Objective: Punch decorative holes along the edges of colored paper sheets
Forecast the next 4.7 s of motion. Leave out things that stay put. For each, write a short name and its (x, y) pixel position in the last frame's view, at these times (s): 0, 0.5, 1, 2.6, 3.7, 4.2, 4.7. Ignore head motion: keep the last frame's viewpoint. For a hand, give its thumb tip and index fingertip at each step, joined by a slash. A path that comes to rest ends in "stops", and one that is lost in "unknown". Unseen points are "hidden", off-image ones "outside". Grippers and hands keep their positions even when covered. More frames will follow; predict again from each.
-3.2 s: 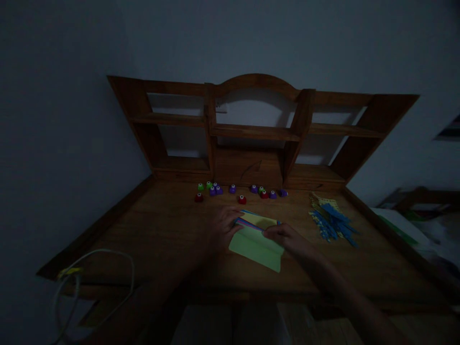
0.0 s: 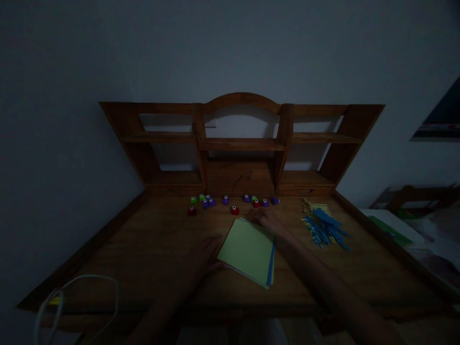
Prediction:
light green paper sheet: (248, 250) (248, 252) (247, 253) (237, 245) (236, 240) (252, 233) (249, 202)
stack of colored paper: (252, 257) (250, 256) (248, 256) (232, 254) stops
left hand: (225, 262)/(223, 237) (225, 266)/(225, 239) (223, 273)/(219, 246) (209, 259)/(206, 247) (223, 266)/(231, 259) (236, 291)/(244, 259) (235, 204)/(236, 204)

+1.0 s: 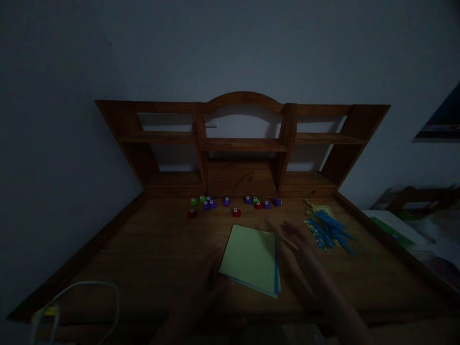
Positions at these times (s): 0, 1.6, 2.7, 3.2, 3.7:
light green paper sheet: (250, 258) (239, 249) (238, 245) (256, 238) (251, 205)
stack of colored paper: (252, 263) (236, 262) stops
left hand: (226, 280)/(221, 251) (210, 265)/(207, 252) (225, 272)/(233, 264) (241, 302)/(249, 267) (237, 207)/(238, 207)
right hand: (289, 242)/(283, 229) (279, 261)/(276, 248) (281, 260)/(276, 258) (274, 243)/(267, 244) (264, 206)/(261, 207)

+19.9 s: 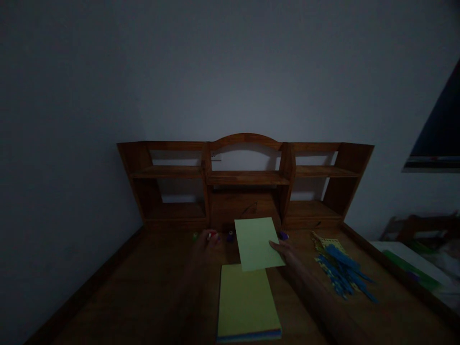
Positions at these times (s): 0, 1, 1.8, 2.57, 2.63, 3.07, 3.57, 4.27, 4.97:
light green paper sheet: (259, 242) (258, 252) (258, 252) (259, 254) (259, 254) (258, 256) (260, 267) (260, 273) (259, 276)
red craft punch: hidden (228, 244) (229, 245) (229, 248) (229, 248) (229, 247) (233, 251) stops
right hand: (273, 244)/(267, 241) (276, 253)/(270, 247) (274, 253)/(269, 249) (274, 254)/(269, 250) (274, 254)/(269, 250) (273, 255)/(268, 252) (270, 261)/(266, 263) (268, 264)/(266, 268) (268, 266)/(266, 270)

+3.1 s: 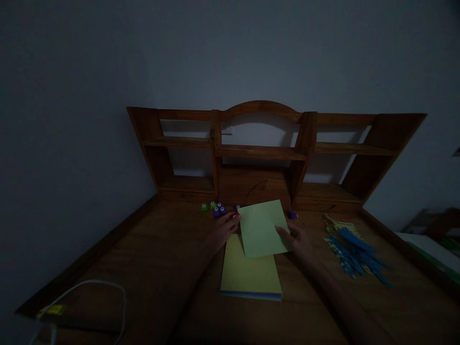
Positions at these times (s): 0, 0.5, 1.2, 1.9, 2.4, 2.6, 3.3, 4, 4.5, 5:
light green paper sheet: (264, 228) (266, 238) (265, 244) (264, 246) (263, 247) (263, 247) (261, 255) (269, 251) (274, 251) (278, 245)
left hand: (239, 217)/(239, 215) (243, 221)/(243, 219) (245, 225)/(244, 221) (245, 224)/(246, 222) (245, 222)/(246, 221) (245, 222)/(245, 221) (247, 224)/(246, 225) (240, 214)/(241, 218) (246, 222)/(246, 224) (236, 212)/(239, 217)
right hand: (280, 228)/(275, 226) (276, 233)/(272, 236) (274, 236)/(271, 240) (274, 238)/(272, 242) (273, 239)/(270, 244) (272, 239)/(270, 246) (273, 236)/(270, 240) (277, 230)/(276, 235) (279, 228)/(279, 232) (284, 225)/(283, 229)

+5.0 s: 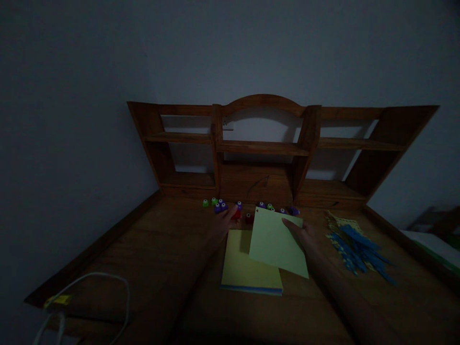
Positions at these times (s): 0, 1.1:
red craft punch: (236, 215) (246, 238)

